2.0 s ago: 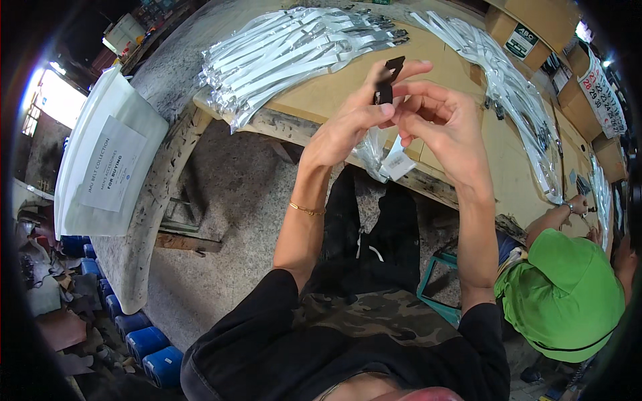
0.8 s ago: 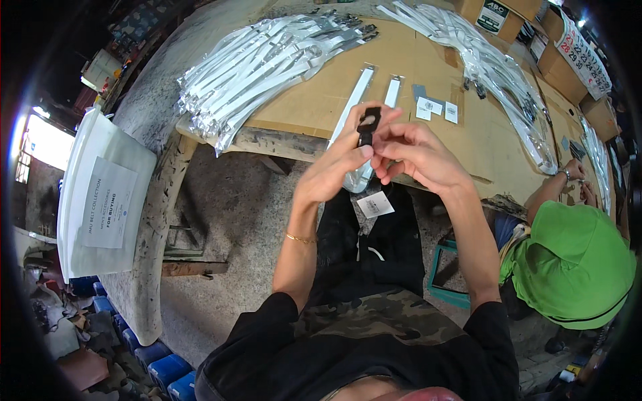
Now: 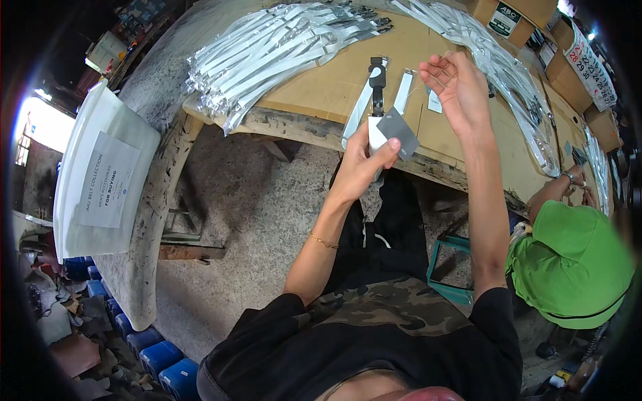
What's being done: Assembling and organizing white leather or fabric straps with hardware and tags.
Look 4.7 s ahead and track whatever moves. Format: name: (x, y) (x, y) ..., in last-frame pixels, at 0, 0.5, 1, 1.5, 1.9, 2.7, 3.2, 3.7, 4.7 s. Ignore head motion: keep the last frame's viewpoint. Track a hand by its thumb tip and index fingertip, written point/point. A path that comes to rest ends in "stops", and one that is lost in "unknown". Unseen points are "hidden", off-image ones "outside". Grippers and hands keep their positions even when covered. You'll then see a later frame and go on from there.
white belt with black hanger in clear sleeve: (375, 135) (369, 138) (366, 143) (369, 141) (371, 140) (375, 141) (372, 141) (371, 141) (364, 169)
gray and white hang tag: (398, 133) (385, 127) (381, 141) (385, 145) (390, 149) (394, 153) (389, 154) (388, 154) (384, 148)
left hand: (390, 129)/(398, 138) (379, 110)/(392, 119) (379, 119)/(386, 133) (385, 126)/(389, 137) (391, 131)/(393, 140) (395, 136)/(395, 145) (393, 136)/(393, 144) (392, 137)/(391, 145) (383, 126)/(389, 135)
right hand: (449, 54)/(441, 60) (404, 115)/(395, 106) (401, 109)/(396, 103) (408, 119)/(402, 108) (408, 124)/(404, 115) (421, 128)/(416, 117) (415, 139)/(407, 127) (407, 140)/(405, 132) (397, 138)/(396, 123)

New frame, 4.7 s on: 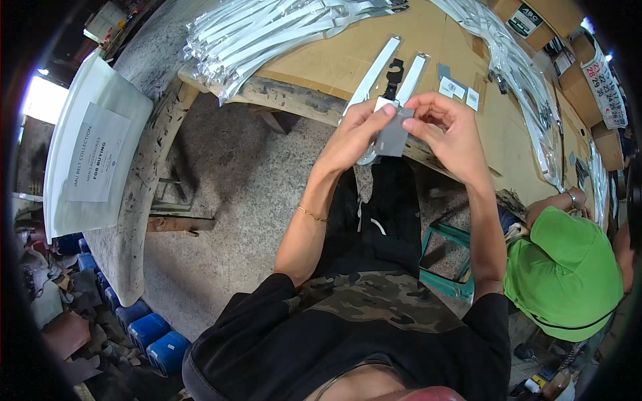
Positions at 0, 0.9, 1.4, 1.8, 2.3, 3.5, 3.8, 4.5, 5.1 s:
white belt with black hanger in clear sleeve: (368, 152) (371, 154) (371, 151) (368, 148) (369, 107) (329, 24) (351, 33) (396, 49) (377, 61)
gray and white hang tag: (393, 132) (393, 99) (390, 96) (379, 107) (375, 57) hidden hidden outside outside
left hand: (395, 109)/(399, 120) (393, 138)/(406, 112) (379, 138)/(399, 92) (376, 126)/(388, 74) (379, 66)/(355, 5) outside outside outside (407, 13)/(400, 3)
right hand: (408, 124)/(409, 108) (408, 90)/(410, 79) (405, 90)/(409, 81) (391, 105)/(397, 96) (389, 43)/(373, 13) unknown

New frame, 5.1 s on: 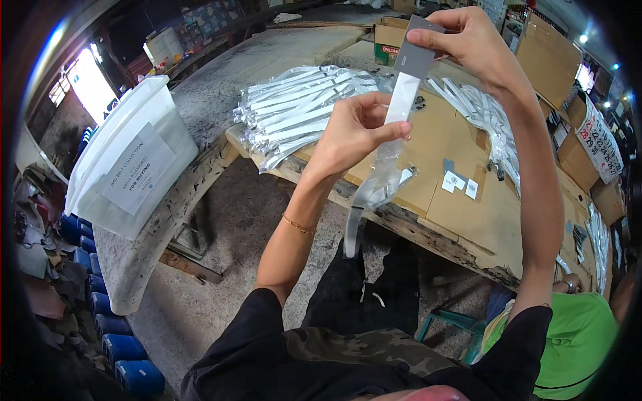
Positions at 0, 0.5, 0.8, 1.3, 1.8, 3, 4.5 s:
white belt with black hanger in clear sleeve: (387, 160) (400, 162) (407, 166) (403, 172) (399, 172) (390, 168) (386, 169)
gray and white hang tag: (418, 48) (421, 62) (417, 83) (413, 96) (407, 100) (403, 100) (401, 104)
left hand: (409, 126)/(406, 116) (416, 82)/(416, 81) (419, 74)/(420, 73) (419, 65)/(420, 65) (403, 60)/(408, 61) (407, 72)/(419, 81) (404, 74)/(422, 89)
right hand: (411, 37)/(415, 41) (412, 48)/(413, 44) (416, 51)/(415, 53) (420, 44)/(411, 46) (417, 39)/(409, 38) (429, 54)/(424, 44) (415, 42)/(415, 38)

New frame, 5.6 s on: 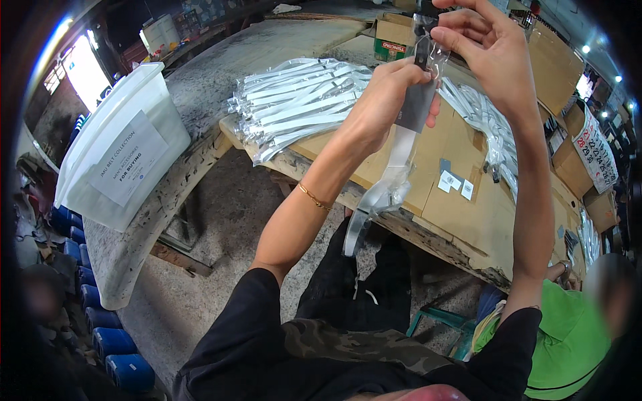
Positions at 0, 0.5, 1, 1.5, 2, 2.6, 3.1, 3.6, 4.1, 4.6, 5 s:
white belt with black hanger in clear sleeve: (396, 170) (390, 173) (392, 166) (392, 172) (395, 168) (399, 173) (407, 176) (400, 175) (399, 175) (413, 178) (407, 179)
gray and white hang tag: (416, 104) (406, 123) (416, 109) (422, 111) (415, 117) (420, 126) (416, 126) (418, 112) (421, 115) (427, 125) (419, 134)
left hand: (427, 74)/(437, 87) (415, 93)/(430, 91) (431, 67)/(434, 92) (436, 79)/(437, 98) (433, 73)/(434, 94) (442, 91)/(444, 99) (424, 94)/(440, 112) (433, 117)/(432, 127) (419, 88)/(432, 123) (432, 96)/(443, 115) (426, 99)/(441, 115)
right hand: (437, 29)/(436, 5) (431, 44)/(428, 30) (450, 25)/(459, 20) outside (434, 28)/(442, 9) (453, 40)/(446, 34) (439, 24)/(438, 18) (456, 15)/outside (445, 29)/(452, 11) (438, 28)/(436, 20) (435, 60)/(427, 41)

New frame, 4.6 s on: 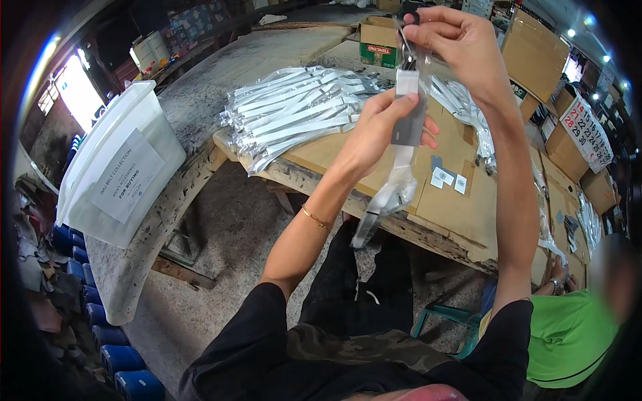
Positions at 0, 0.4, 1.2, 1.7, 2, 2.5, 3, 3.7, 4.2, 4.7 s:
white belt with black hanger in clear sleeve: (399, 175) (393, 177) (388, 154) (384, 148) (372, 144) (376, 154) (380, 159) (391, 150) (413, 145) (323, 70)
gray and white hang tag: (409, 122) (402, 133) (394, 98) (390, 109) (382, 108) (387, 112) (395, 117) (404, 88) (468, 55) (398, 64)
left hand: (411, 94)/(424, 111) (406, 97)/(422, 112) (405, 164)/(410, 153) (393, 82)/(404, 86) (380, 80)/(397, 89) (403, 88)/(407, 97) (397, 88)/(410, 96) (390, 192)/(423, 164) (347, 260)/(356, 251) (225, 101)/(226, 97)
right hand: (411, 27)/(409, 20) (410, 59)/(402, 42) (399, 18)/(392, 26) (384, 37)/(380, 22) (377, 26)/(378, 20) (404, 29)/(402, 23) (402, 36)/(397, 24) outside (496, 5)/(497, 11) (423, 52)/(423, 56)

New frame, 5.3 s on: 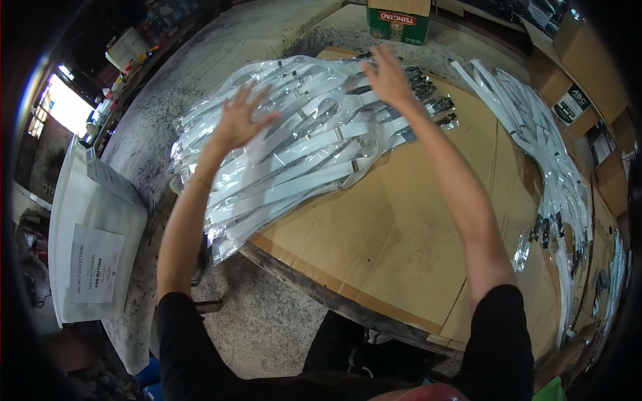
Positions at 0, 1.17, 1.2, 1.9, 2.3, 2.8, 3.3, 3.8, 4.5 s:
white belt with black hanger in clear sleeve: hidden hidden hidden hidden (541, 168) (550, 139) hidden hidden outside
left hand: (278, 116)/(267, 87) (478, 228)/(477, 210) (480, 229)/(479, 211) (522, 230)/(524, 226) (535, 169)/(547, 167) (539, 137)/(548, 130) unknown
right hand: (362, 63)/(374, 49) (539, 242)/(540, 236) (539, 242)/(540, 236) (526, 229)/(525, 224) (528, 230)/(525, 228) (530, 227)/(527, 223) (533, 226)/(528, 221) (598, 286)/(594, 277) unknown

